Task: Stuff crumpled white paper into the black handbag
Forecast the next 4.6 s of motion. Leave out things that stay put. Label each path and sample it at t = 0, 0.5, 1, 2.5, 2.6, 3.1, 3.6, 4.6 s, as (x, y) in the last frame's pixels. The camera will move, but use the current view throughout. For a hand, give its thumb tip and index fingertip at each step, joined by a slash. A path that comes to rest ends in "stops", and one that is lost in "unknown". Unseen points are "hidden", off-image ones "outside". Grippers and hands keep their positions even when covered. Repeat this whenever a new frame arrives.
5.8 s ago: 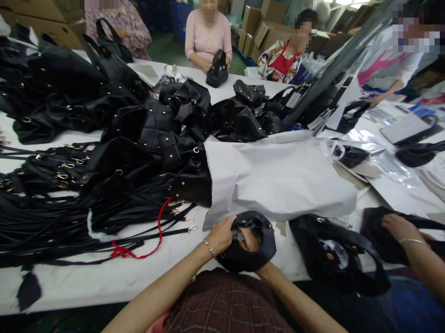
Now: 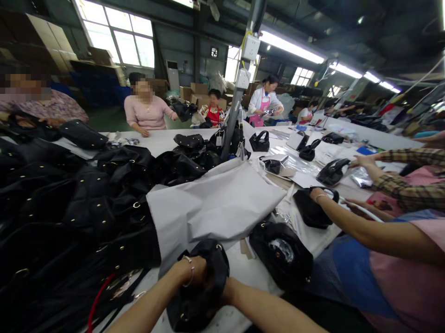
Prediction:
black handbag: (200, 285) (194, 292) (188, 299) (206, 310) (206, 308) (195, 317) stops
stack of large white paper sheets: (211, 209) (211, 209) (211, 209) hidden (215, 111) (213, 154) (216, 153) (212, 167)

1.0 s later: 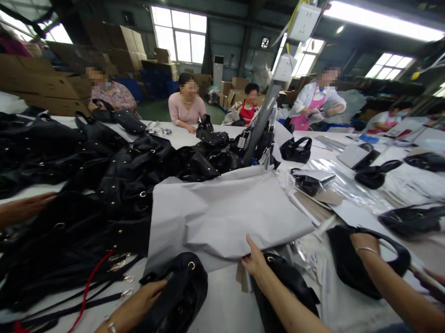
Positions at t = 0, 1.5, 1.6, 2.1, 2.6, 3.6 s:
black handbag: (178, 294) (191, 315) (191, 312) (178, 316) stops
stack of large white paper sheets: (224, 217) hidden (237, 109) (229, 157) (233, 156) (217, 176)
left hand: (168, 293)/(174, 296) (152, 291)/(165, 282) (152, 293)/(165, 283) (187, 209)/(191, 210) unknown

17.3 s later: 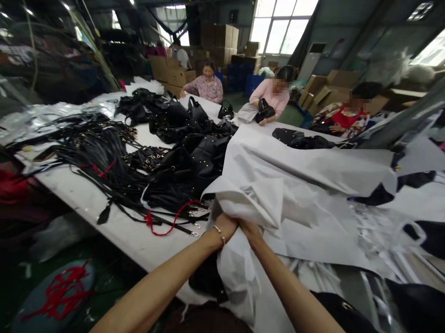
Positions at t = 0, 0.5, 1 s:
single white paper sheet: hidden (271, 218) (330, 260)

